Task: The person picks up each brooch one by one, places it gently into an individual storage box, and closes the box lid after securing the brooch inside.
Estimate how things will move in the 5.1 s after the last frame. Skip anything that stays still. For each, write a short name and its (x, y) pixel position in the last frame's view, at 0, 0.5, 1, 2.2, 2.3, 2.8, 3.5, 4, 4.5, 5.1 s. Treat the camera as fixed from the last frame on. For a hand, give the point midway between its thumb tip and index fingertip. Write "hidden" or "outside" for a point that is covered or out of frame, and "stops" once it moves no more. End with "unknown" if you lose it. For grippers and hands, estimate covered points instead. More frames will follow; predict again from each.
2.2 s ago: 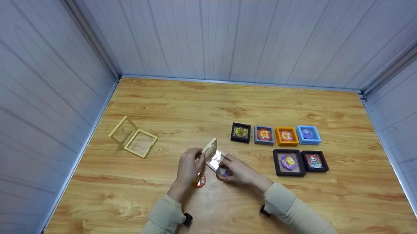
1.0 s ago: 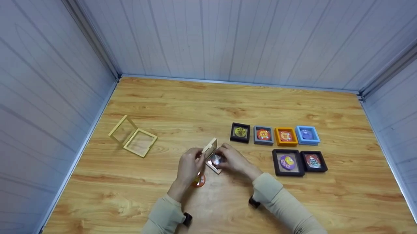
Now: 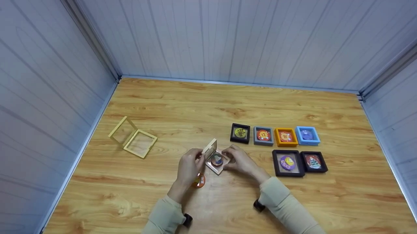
small beige display box: (216, 159) (216, 159) (218, 160) (218, 159) (218, 159) (218, 161) (217, 161) (223, 163) (233, 165) (244, 166)
dark blue round brooch: (217, 160) (217, 160) (217, 160) (217, 160) (217, 160) (217, 160) (218, 160) (224, 163) (234, 165) (244, 166)
left hand: (202, 152) (202, 153) (209, 159) (216, 168) (216, 169) (209, 161) (158, 133) (122, 126) (113, 132) (118, 136)
right hand: (220, 159) (224, 160) (224, 160) (223, 159) (223, 159) (222, 160) (220, 165) (225, 169) (234, 172) (244, 174)

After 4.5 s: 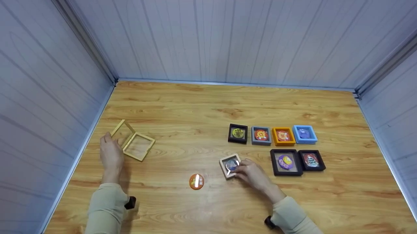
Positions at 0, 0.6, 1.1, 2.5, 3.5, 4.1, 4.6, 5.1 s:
small beige display box: (231, 166) (242, 166) (248, 165) (263, 162) stops
dark blue round brooch: (232, 165) (243, 166) (249, 165) (263, 162) stops
pale yellow display box: (134, 142) (139, 143) (155, 145) (196, 154) (200, 155) stops
left hand: (110, 136) (115, 140) (133, 141) (177, 148) (182, 148) stops
right hand: (232, 173) (242, 174) (248, 172) (263, 170) (221, 175) (200, 179) (195, 182) (194, 182)

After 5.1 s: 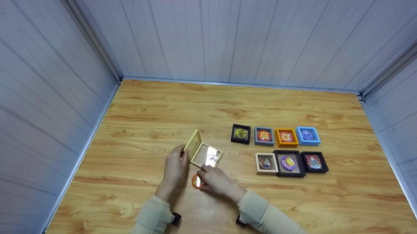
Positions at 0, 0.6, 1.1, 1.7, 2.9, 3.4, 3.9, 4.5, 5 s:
orange round brooch: (199, 181) (202, 178) (206, 165) (206, 156) stops
left hand: (186, 147) (186, 147) (186, 148) (187, 148) (188, 149) (193, 152) (203, 162) (208, 169) (206, 168)
right hand: (197, 181) (200, 178) (204, 165) (203, 155) (218, 152) stops

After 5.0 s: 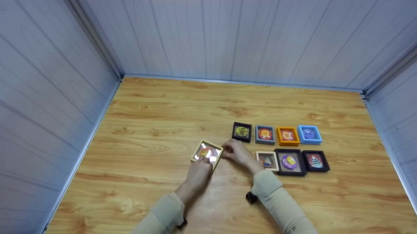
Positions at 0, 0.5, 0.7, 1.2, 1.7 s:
pale yellow display box: (207, 155) (207, 155) (207, 156) (216, 157) (229, 161)
orange round brooch: (207, 154) (207, 154) (207, 154) (216, 156) (230, 160)
right hand: (219, 150) (217, 152) (218, 154) (224, 162) (234, 170)

